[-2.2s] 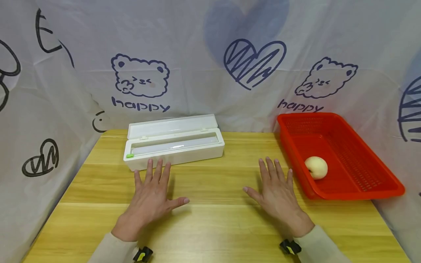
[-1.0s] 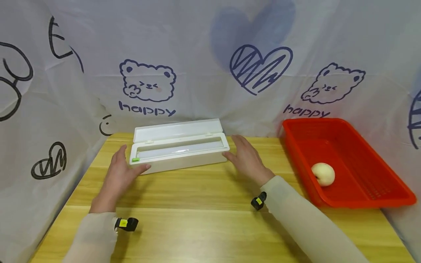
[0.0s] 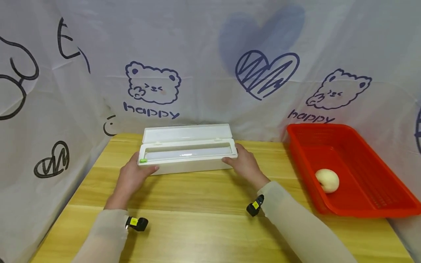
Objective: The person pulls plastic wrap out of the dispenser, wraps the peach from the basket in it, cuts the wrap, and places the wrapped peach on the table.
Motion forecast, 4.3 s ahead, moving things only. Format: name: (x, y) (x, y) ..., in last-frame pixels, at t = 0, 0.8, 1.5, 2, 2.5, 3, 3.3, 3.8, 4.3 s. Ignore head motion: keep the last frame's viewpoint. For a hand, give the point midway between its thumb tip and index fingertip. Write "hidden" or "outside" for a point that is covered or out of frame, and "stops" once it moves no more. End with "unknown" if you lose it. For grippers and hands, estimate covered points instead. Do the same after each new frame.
white plastic wrap dispenser: (188, 150) (217, 151) (226, 146) stops
left hand: (152, 157) (178, 153) (187, 149) (187, 148) (186, 147) (186, 144) (185, 142) (191, 144) (192, 146)
right hand: (226, 150) (254, 155) (261, 150) (262, 151) (262, 150) (262, 150) (263, 150) (258, 147) (256, 148)

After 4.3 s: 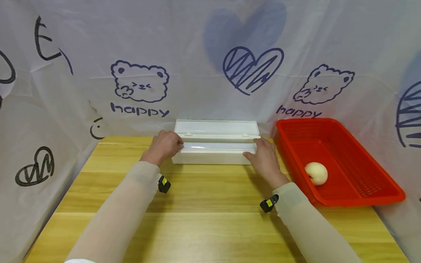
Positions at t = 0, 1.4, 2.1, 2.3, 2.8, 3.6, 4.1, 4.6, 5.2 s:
clear plastic wrap sheet: hidden hidden hidden hidden hidden (217, 138) (218, 134) (220, 127) (221, 121)
left hand: (183, 145) (182, 136) (181, 136) (181, 136) (180, 136) (179, 136) (177, 127) (174, 115) (166, 101)
right hand: (246, 145) (242, 143) (248, 139) (249, 141) (250, 141) (251, 140) (257, 128) (264, 116) (277, 101)

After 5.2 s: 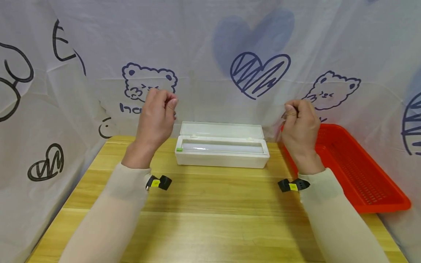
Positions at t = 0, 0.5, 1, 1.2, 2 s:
clear plastic wrap sheet: (228, 123) (228, 124) (230, 126) (230, 130) (237, 163)
left hand: (175, 103) (169, 103) (159, 107) (156, 112) (151, 193)
right hand: (283, 106) (290, 106) (306, 107) (310, 110) (336, 167)

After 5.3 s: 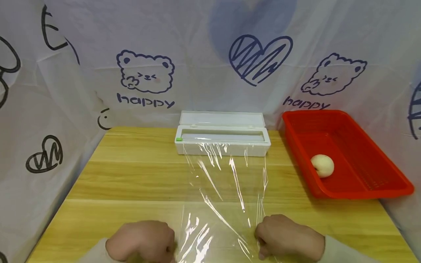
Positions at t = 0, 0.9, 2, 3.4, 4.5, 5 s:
left hand: (166, 249) (185, 232) (190, 215) (200, 190) (197, 207) (197, 206)
right hand: (260, 246) (256, 223) (257, 215) (280, 160) (313, 158) (310, 168)

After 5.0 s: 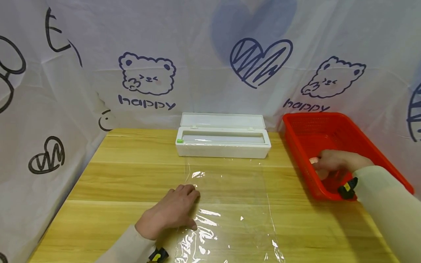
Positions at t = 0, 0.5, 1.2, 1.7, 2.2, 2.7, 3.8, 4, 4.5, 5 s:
pale yellow and pink peach: (320, 167) (321, 161) (316, 131) (290, 141) (253, 176) (231, 226) (226, 237) stops
left hand: (197, 208) (197, 211) (196, 213) (196, 213) (197, 211) (197, 210) (194, 245) (193, 259) (197, 252) (197, 245)
right hand: (311, 170) (313, 158) (305, 125) (281, 136) (247, 173) (226, 223) (223, 234) (223, 233) (226, 234) (225, 236)

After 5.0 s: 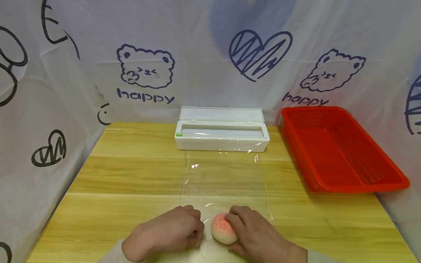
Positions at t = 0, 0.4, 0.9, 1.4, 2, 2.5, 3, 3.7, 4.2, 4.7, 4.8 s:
clear plastic wrap sheet: (224, 194) (225, 192) (224, 190) (223, 187) (224, 185) (224, 184) (224, 182) (224, 181) stops
pale yellow and pink peach: (225, 228) (225, 224) (225, 217) (225, 213) (225, 208) (225, 206) (224, 204) (224, 201) (224, 200) (225, 197) (225, 197)
left hand: (197, 236) (195, 226) (194, 210) (208, 201) (224, 201) (223, 196) (222, 193) (217, 188) (191, 185) (191, 170) (204, 177)
right hand: (224, 228) (224, 221) (224, 210) (223, 206) (225, 197) (243, 198) (249, 179) (223, 199) (224, 197) (223, 193) (223, 193)

